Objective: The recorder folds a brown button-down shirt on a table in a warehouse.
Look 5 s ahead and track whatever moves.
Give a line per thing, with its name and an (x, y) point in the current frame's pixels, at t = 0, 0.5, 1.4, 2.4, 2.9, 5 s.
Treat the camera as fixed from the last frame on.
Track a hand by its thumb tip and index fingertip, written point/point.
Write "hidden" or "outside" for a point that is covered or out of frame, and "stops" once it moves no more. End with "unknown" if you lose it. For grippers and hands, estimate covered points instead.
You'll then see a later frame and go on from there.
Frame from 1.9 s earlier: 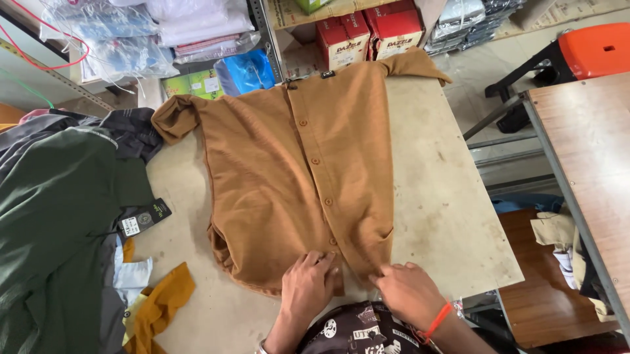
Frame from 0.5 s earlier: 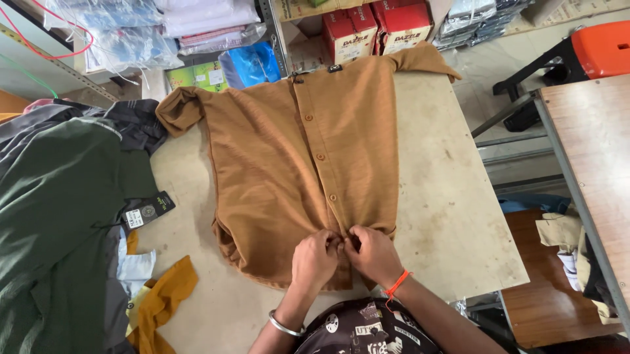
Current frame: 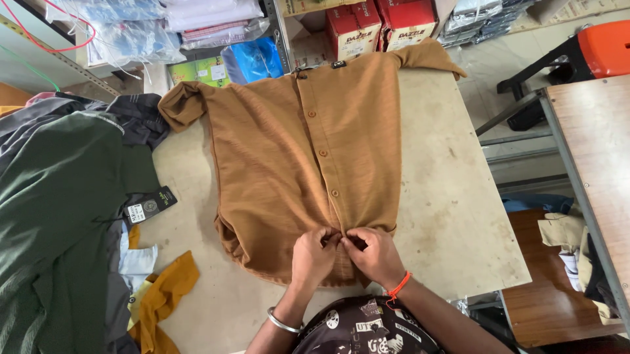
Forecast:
brown button-down shirt: (309, 159) (307, 157) (305, 159) (317, 146) (359, 172) (353, 202)
left hand: (336, 235)/(336, 232) (338, 232)/(341, 230) (331, 237)/(334, 232) (290, 233)/(271, 203) (297, 250)/(308, 232) unknown
right hand: (344, 241)/(348, 234) (349, 240)/(342, 233) (338, 239)/(343, 239) (373, 249)/(367, 236) (476, 246)/(475, 230) (508, 300)/(529, 281)

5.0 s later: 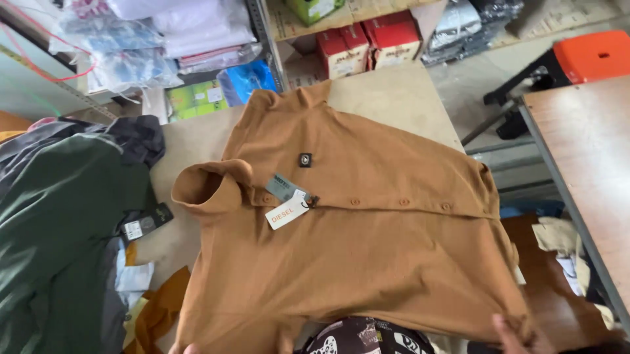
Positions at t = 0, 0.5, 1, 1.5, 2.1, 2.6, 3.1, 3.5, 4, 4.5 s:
brown button-down shirt: (349, 221) (338, 211) (318, 192) (322, 220) (320, 229) (323, 195) (328, 190) (322, 179) (317, 181) (324, 186)

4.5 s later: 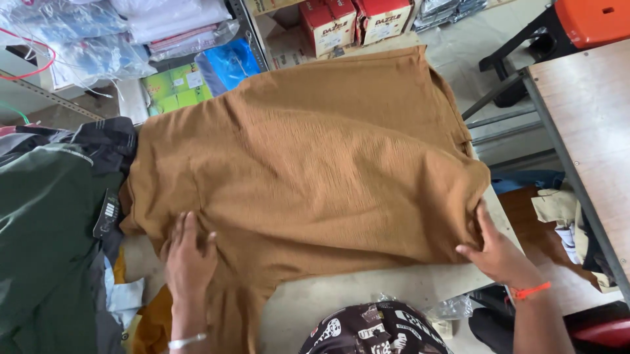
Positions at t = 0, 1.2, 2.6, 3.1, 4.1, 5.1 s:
brown button-down shirt: (310, 177) (313, 193) (315, 193) (322, 177) (291, 177) (298, 178)
left hand: (213, 236)/(188, 214) (188, 338)/(182, 339) (191, 228)/(153, 210) (192, 201)/(153, 182) (190, 253)/(153, 240) (200, 241)/(165, 225)
right hand: (460, 242)/(487, 195) (488, 256)/(487, 238) (378, 95)/(402, 69) (358, 157)/(377, 102) (412, 170)/(429, 140) (460, 205)/(475, 185)

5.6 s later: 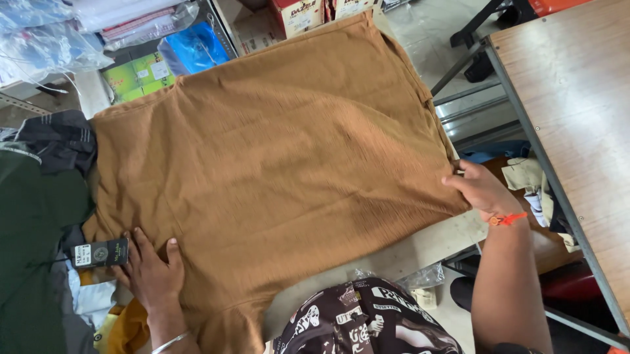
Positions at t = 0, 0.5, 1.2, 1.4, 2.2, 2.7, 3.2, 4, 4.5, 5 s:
brown button-down shirt: (271, 172) (274, 172) (278, 167) (281, 172) (284, 158) (288, 163) (289, 169) (293, 177) (294, 173) (288, 168)
left hand: (173, 241)/(135, 228) (173, 241)/(135, 228) (178, 244)/(140, 232) (182, 245)/(145, 232) (170, 294)/(146, 302) (178, 310)/(168, 313) (175, 328)/(165, 329) outside/(194, 334) outside outside
right hand: (446, 179)/(441, 172) (463, 182)/(467, 170) (433, 115)/(442, 103) (400, 73)/(408, 66) (444, 160)/(460, 165) (472, 187)/(469, 171) (469, 209)/(476, 184) (479, 237)/(471, 206) (458, 202)/(454, 177) (363, 212)/(368, 179)

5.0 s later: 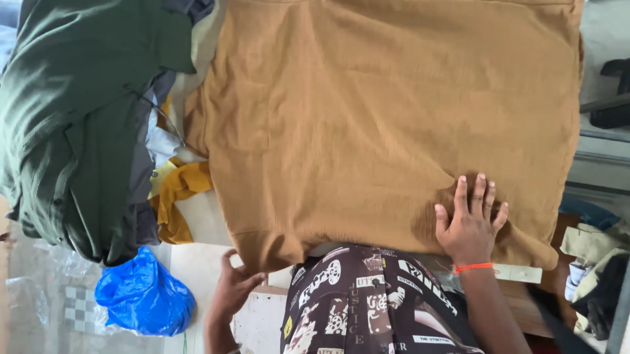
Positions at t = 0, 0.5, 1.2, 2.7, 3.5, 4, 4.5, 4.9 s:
brown button-down shirt: (389, 123) (389, 122) (391, 116) (395, 116) (401, 117) (413, 125) (408, 139) (415, 144)
left hand: (258, 272)/(241, 252) (223, 253)/(213, 232) (244, 205)/(234, 183) (249, 166)/(242, 162) (315, 154)/(299, 123) (314, 152)/(300, 122) (319, 140)/(301, 103) outside
right hand: (438, 206)/(464, 179) (438, 201)/(481, 172) (389, 201)/(403, 164) (351, 141)/(350, 126) (326, 170)/(329, 132) (331, 147)/(339, 110) (334, 144)/(336, 109) (344, 139)/(350, 107)

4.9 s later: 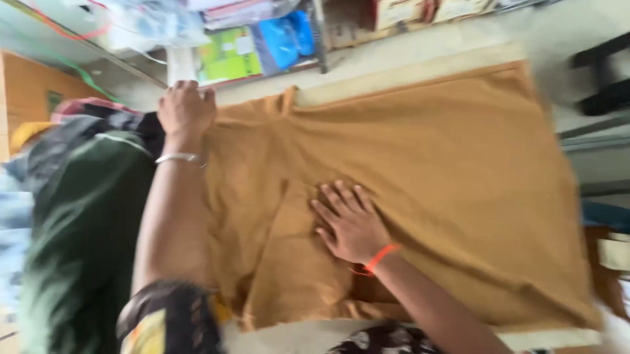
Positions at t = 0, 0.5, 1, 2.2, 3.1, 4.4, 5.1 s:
left hand: (212, 93)/(196, 90) (222, 103)/(219, 101) (225, 92)/(224, 90) (252, 145)/(252, 131) (247, 159)/(245, 154) (290, 179)/(267, 149) (316, 206)/(292, 173)
right hand: (320, 226)/(315, 196) (330, 227)/(325, 197) (327, 229)/(321, 199) (324, 234)/(319, 202) (311, 263)/(316, 228) (354, 251)/(357, 254) (344, 246)/(346, 210)

